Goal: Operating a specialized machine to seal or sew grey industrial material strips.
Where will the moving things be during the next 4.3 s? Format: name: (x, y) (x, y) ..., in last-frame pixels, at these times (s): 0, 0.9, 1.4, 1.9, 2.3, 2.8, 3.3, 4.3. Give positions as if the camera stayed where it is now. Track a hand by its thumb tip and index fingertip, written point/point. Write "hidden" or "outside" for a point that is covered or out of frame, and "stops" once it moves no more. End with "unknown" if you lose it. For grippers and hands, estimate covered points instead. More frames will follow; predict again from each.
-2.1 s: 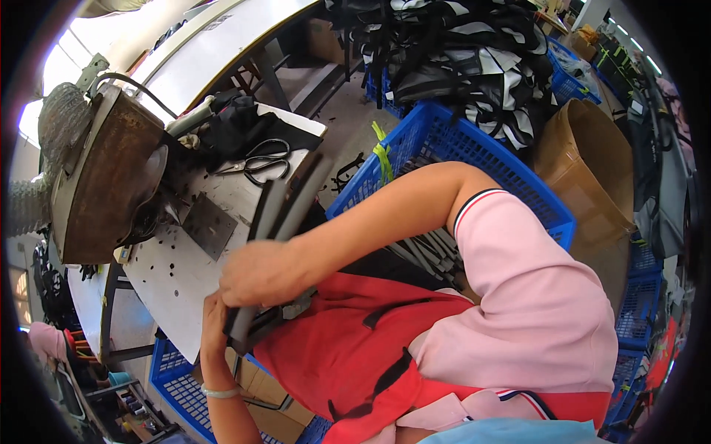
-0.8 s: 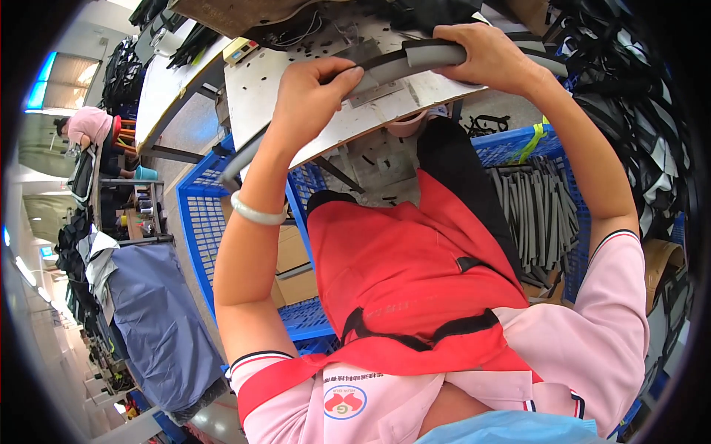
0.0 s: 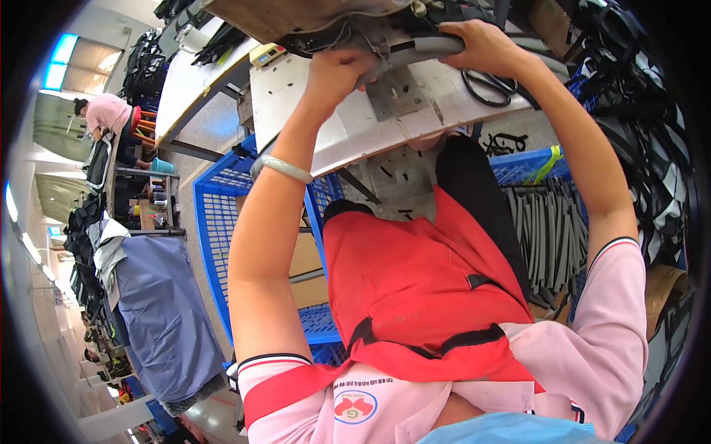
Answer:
long chain of linked grey strips: (372, 67) (377, 139) (375, 89) (371, 75) (368, 73) (364, 72) (364, 74) (338, 181)
bunch of grey strips: (447, 46) (471, 98) (464, 53) (457, 39) (456, 34) (455, 32) (459, 39) hidden
left hand: (369, 58)/(373, 62) (370, 142)/(366, 144) (367, 82)/(364, 89) (361, 65)/(359, 74) (355, 65)/(355, 72) (354, 66)/(355, 73) (351, 68)/(353, 74) (356, 148)/(354, 148)
right hand: (446, 56)/(441, 25) (484, 123)/(471, 84) (474, 79)/(466, 35) (465, 62)/(458, 20) (463, 63)/(457, 19) (464, 64)/(457, 21) (466, 70)/(462, 34) (528, 176)/(532, 164)

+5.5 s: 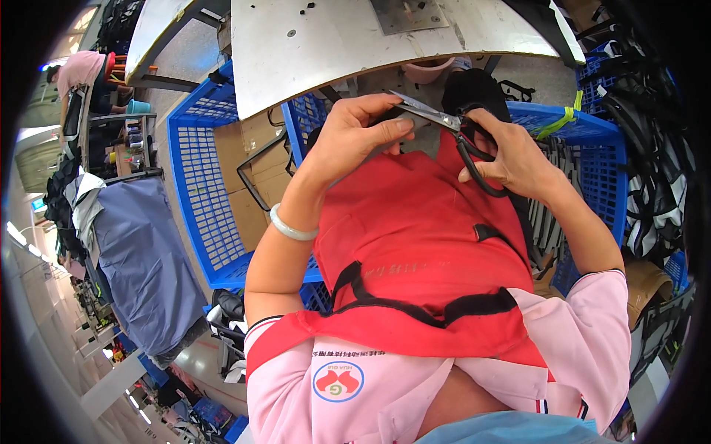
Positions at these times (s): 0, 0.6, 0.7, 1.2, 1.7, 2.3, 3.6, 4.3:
black-handled scissors: (463, 129) (501, 19) (501, 8) outside stops
long chain of linked grey strips: (383, 118) (399, 136) (394, 135) (345, 166) (412, 104) outside (385, 97) outside
bunch of grey strips: hidden hidden hidden hidden hidden hidden (540, 77) outside
left hand: (410, 125)/(413, 113) (413, 127)/(419, 119) (409, 120)/(416, 117) (473, 135)/(472, 127) (399, 109)/(401, 109) outside (402, 72)/(400, 85) outside
right hand: (460, 179)/(472, 126) (505, 47)/(507, 25) (511, 18)/outside (391, 165)/(371, 146) (469, 102)/(461, 77) (476, 8)/outside (439, 101)/(426, 72) (487, 7)/outside

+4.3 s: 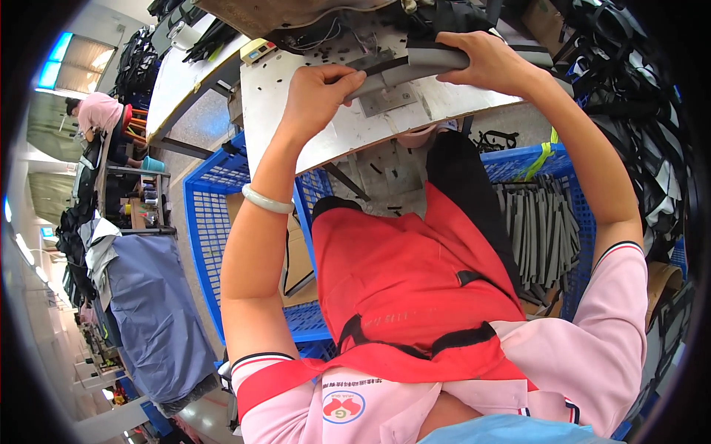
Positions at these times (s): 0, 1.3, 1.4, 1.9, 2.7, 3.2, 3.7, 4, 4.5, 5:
long chain of linked grey strips: (373, 81) (415, 129) (426, 119) (367, 109) (353, 74) (350, 151) (370, 148) (372, 92) (366, 73) (359, 70)
bunch of grey strips: (450, 58) (444, 144) (459, 137) (458, 69) (447, 34) (417, 137) (447, 98) (452, 52) (451, 35) (467, 38)
left hand: (365, 77)/(360, 81) (414, 108)/(407, 106) (415, 112)/(413, 113) (348, 111)/(345, 113) (334, 71)/(336, 78) (362, 101)/(359, 108) (367, 147)/(371, 155) (358, 95)/(352, 90) (352, 69)/(351, 74) (346, 65)/(348, 72)
right hand: (445, 76)/(437, 36) (396, 190)/(387, 183) (394, 184)/(386, 179) (471, 91)/(461, 45) (455, 60)/(450, 19) (434, 130)/(419, 106) (465, 113)/(456, 76) (466, 79)/(460, 39) (461, 64)/(452, 33) (461, 63)/(459, 34)

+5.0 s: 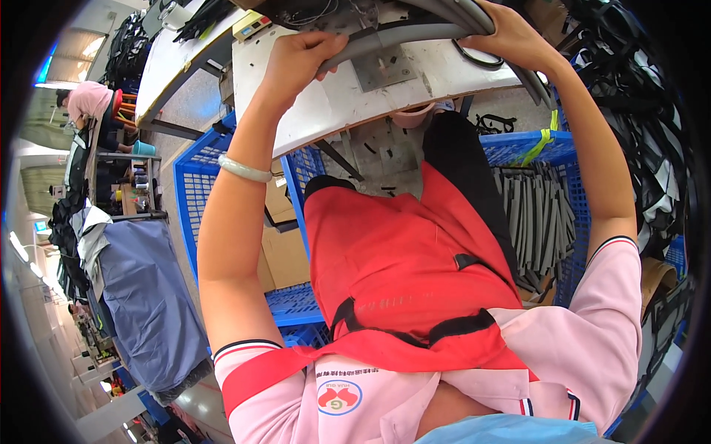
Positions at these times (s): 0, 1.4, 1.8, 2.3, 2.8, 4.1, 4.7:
long chain of linked grey strips: (358, 44) (394, 63) (382, 51) (379, 33) (293, 98) (422, 209) (413, 203)
bunch of grey strips: (472, 18) (492, 30) (489, 22) (458, 10) (539, 183) hidden hidden
left hand: (343, 39)/(345, 47) (376, 66)/(374, 70) (372, 49)/(371, 49) (334, 40)/(339, 39) (298, 87)/(297, 91) (416, 211)/(411, 210) (406, 196)/(413, 192)
right hand: (465, 42)/(464, 13) (503, 65)/(490, 29) (496, 53)/(485, 22) (482, 45)/(474, 23) (542, 174)/(534, 171) (486, 180)/(470, 177) (446, 205)/(438, 184)

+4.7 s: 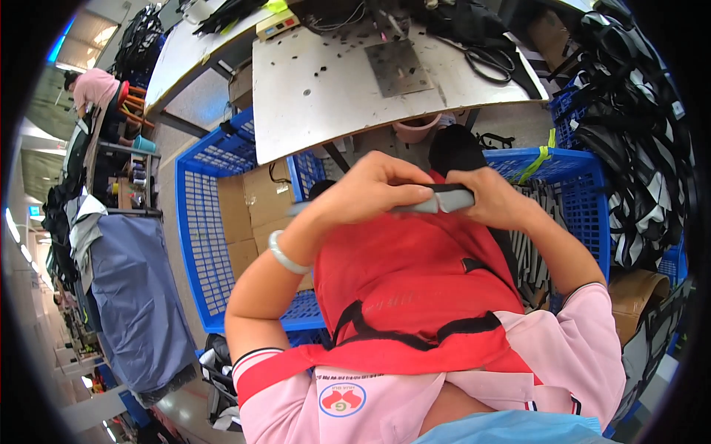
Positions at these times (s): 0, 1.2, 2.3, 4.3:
black-handled scissors: (480, 57) hidden hidden (486, 73)
long chain of linked grey strips: (428, 201) (400, 42) (399, 49) (385, 209)
left hand: (424, 191)/(429, 190) (392, 39)/(393, 42) (396, 46)/(394, 48) (397, 190)/(400, 189)
right hand: (457, 205)/(450, 185) (444, 45)/(434, 24) (447, 46)/(438, 26) (493, 62)/(491, 53)

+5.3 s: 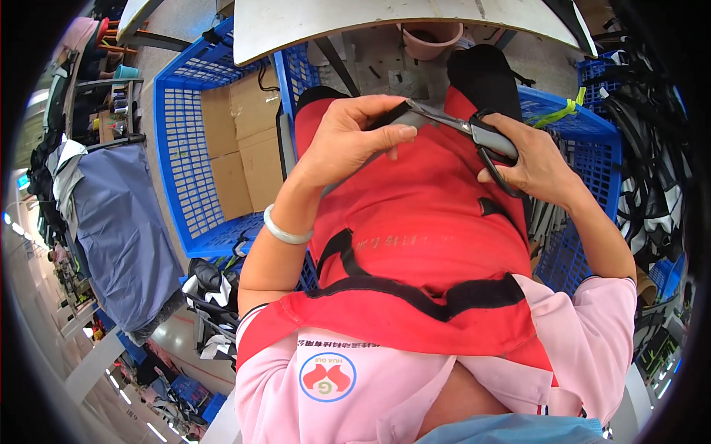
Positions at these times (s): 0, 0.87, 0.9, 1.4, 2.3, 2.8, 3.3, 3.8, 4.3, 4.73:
black-handled scissors: (474, 131) (534, 10) outside outside outside outside outside outside outside hidden
long chain of linked grey strips: (389, 122) (386, 133) (394, 130) (362, 153) outside outside outside (430, 54) (417, 40) outside
bunch of grey strips: (497, 143) (548, 9) (555, 15) (462, 116) (542, 16) outside outside (436, 98) (512, 37) outside
left hand: (412, 132)/(415, 111) (406, 121)/(412, 114) (407, 119)/(412, 112) (438, 87)/(435, 98) outside outside outside (464, 11)/(453, 20) (395, 29)/(390, 31) outside
right hand: (479, 175)/(485, 127) (538, 17)/(547, 7) (533, 24)/(537, 9) (399, 146)/(382, 131) (552, 5)/outside outside outside (394, 118)/(386, 104) (531, 58)/(526, 25) (528, 2)/outside

